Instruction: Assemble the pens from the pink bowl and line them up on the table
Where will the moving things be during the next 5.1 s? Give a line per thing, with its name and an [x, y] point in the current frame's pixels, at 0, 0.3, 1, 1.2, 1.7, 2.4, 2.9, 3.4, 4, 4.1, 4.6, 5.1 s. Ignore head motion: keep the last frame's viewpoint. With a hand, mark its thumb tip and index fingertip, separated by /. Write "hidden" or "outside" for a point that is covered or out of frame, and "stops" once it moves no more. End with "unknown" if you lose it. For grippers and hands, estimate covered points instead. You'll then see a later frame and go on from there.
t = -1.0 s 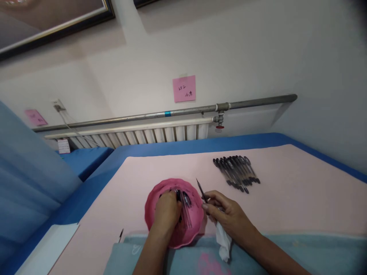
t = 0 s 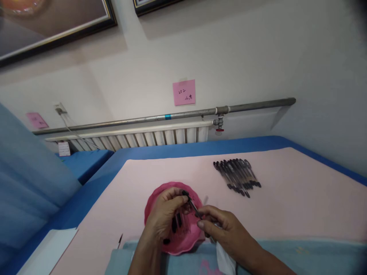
clear pen with black refill: [199, 215] [200, 217] [205, 222] [205, 203] [211, 198] [211, 203] [219, 197] [223, 194] [222, 196] [222, 196] [220, 196] [219, 197]
crumpled white tissue: [225, 259] [226, 259] [229, 260] [227, 243] [224, 227] [224, 229] [240, 236] [241, 237] [234, 235] [235, 232] [232, 228] [232, 228]
black pen grip tip: [187, 197] [189, 199] [196, 204] [200, 189] [207, 185] [207, 186] [233, 190] [239, 190] [238, 192] [237, 191] [234, 191] [231, 191]
small black pen end plug: hidden hidden hidden hidden hidden hidden [192, 199] [198, 200] [199, 202] [200, 202] [200, 203] [203, 207]
left hand: [189, 197]/[188, 196] [192, 200]/[190, 199] [199, 206]/[198, 206] [179, 188]/[178, 187] [164, 192]/[166, 191] [170, 193]/[171, 191] [193, 197]/[191, 195] [198, 200]/[195, 200] [198, 197]/[198, 204] [200, 200]/[199, 205] [198, 195]/[199, 210] [204, 202]/[201, 212]
right hand: [199, 221]/[194, 217] [199, 221]/[195, 215] [202, 220]/[204, 219] [203, 206]/[205, 208] [206, 195]/[209, 202] [206, 197]/[210, 202] [215, 194]/[218, 192] [218, 193]/[221, 190] [217, 192]/[220, 193] [217, 192]/[221, 194] [216, 191]/[221, 194] [214, 192]/[218, 196]

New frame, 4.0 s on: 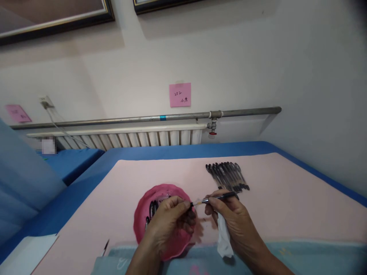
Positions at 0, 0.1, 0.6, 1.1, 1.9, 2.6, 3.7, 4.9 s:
clear pen with black refill: [213, 199] [213, 199] [212, 199] [211, 200] [207, 206] [204, 213] [199, 217] [198, 217]
crumpled white tissue: [224, 238] [224, 235] [222, 231] [222, 231] [222, 234] [217, 242] [214, 251] [212, 253]
black pen grip tip: [228, 195] [227, 194] [225, 194] [222, 194] [216, 192] [201, 192] [194, 196] [194, 197]
small black pen end plug: [191, 205] [191, 205] [191, 206] [194, 210] [198, 220] [207, 237] [204, 242] [203, 241]
left hand: [190, 200]/[189, 207] [192, 203]/[190, 208] [190, 198]/[190, 213] [196, 205]/[192, 215] [167, 193]/[169, 200] [155, 232]/[158, 231] [149, 200]/[153, 204] [159, 199]/[162, 198]
right hand: [209, 195]/[211, 196] [208, 195]/[212, 197] [208, 194]/[212, 197] [206, 195]/[209, 199] [204, 196]/[208, 201] [198, 200]/[204, 210] [193, 209]/[193, 216] [193, 210]/[192, 217]

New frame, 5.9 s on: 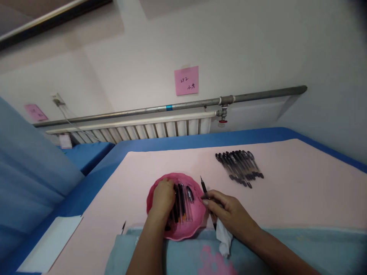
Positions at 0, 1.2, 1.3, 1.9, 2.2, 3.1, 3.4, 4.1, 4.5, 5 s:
clear pen with black refill: [209, 203] [205, 211] [204, 210] [206, 208] [206, 203] [206, 205] [205, 205] [207, 203] [207, 204] [205, 207]
crumpled white tissue: [224, 238] [224, 248] [223, 247] [226, 247] [226, 244] [224, 244] [223, 243] [227, 238] [226, 239] [228, 243]
black pen grip tip: [204, 186] [194, 201] [194, 201] [195, 197] [196, 193] [196, 193] [196, 192] [197, 191] [199, 193] [196, 196]
right hand: [204, 200]/[203, 204] [203, 212]/[204, 219] [202, 212]/[201, 214] [203, 207]/[205, 214] [204, 203]/[205, 211] [204, 203]/[203, 210] [204, 203]/[204, 211] [205, 200]/[206, 211] [204, 200]/[204, 210] [202, 201]/[206, 214]

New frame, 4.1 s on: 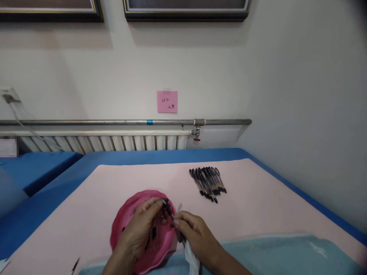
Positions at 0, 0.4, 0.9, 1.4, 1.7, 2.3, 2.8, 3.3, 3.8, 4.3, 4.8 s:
clear pen with black refill: [175, 222] [174, 224] [172, 227] [181, 217] [180, 219] [177, 221] [175, 222] [192, 201] [198, 190] stops
crumpled white tissue: [192, 259] [191, 260] [192, 264] [195, 250] [195, 254] [195, 261] [194, 261] [199, 222] [201, 222] [189, 246] [189, 244]
clear and black pen cap: hidden hidden hidden [161, 213] [162, 213] [155, 197] [160, 202] [186, 188] [192, 180] stops
right hand: [174, 219]/[175, 231] [174, 218]/[173, 230] [172, 220]/[174, 234] [179, 213]/[182, 224] [179, 216]/[182, 227] [176, 220]/[178, 230] [175, 223]/[175, 229] [190, 198]/[191, 199] [198, 199]/[194, 202] [181, 216]/[177, 220] [181, 216]/[177, 220]

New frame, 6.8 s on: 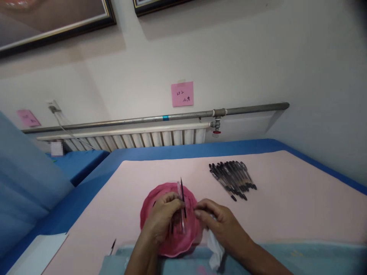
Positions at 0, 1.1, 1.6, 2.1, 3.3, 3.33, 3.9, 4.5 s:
clear pen with black refill: [182, 205] [214, 195] [214, 197] [191, 190] [207, 199] [207, 199] [206, 200] [189, 220]
crumpled white tissue: [215, 250] [237, 231] [229, 240] [223, 256] [222, 239] [222, 239] [221, 241] [221, 267]
left hand: [182, 203]/[181, 206] [193, 207]/[200, 211] [194, 210]/[202, 213] [196, 205]/[197, 202] [172, 199]/[177, 195] [172, 199]/[177, 196] [173, 199]/[177, 198] [174, 188]/[171, 186]
right hand: [197, 210]/[195, 213] [218, 192]/[220, 191] [212, 197]/[213, 196] [200, 215]/[198, 215] [204, 204]/[204, 208] [204, 204]/[204, 208] [203, 206]/[204, 211] [195, 235]/[193, 240]

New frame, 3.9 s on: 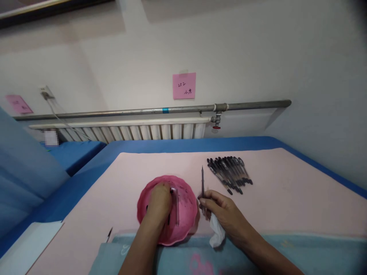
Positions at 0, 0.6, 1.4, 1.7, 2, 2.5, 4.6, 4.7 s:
clear pen with black refill: [203, 192] [186, 211] [188, 211] [188, 210] [191, 210] [201, 195] stops
crumpled white tissue: [217, 231] [216, 256] [216, 256] [221, 257] [224, 256] [220, 232] stops
black pen grip tip: hidden [170, 181] [174, 184] [175, 185] [181, 190] [199, 178] stops
left hand: [170, 191]/[174, 190] [172, 180]/[169, 178] [176, 182]/[174, 179] [177, 183]/[175, 181] [183, 188]/[181, 187] [166, 183]/[165, 187] [166, 223]/[164, 220] [168, 222]/[170, 219]
right hand: [201, 198]/[201, 203] [191, 226]/[190, 230] [190, 222]/[190, 225] [191, 221]/[192, 225] [192, 217]/[193, 221] [198, 202]/[202, 205] stops

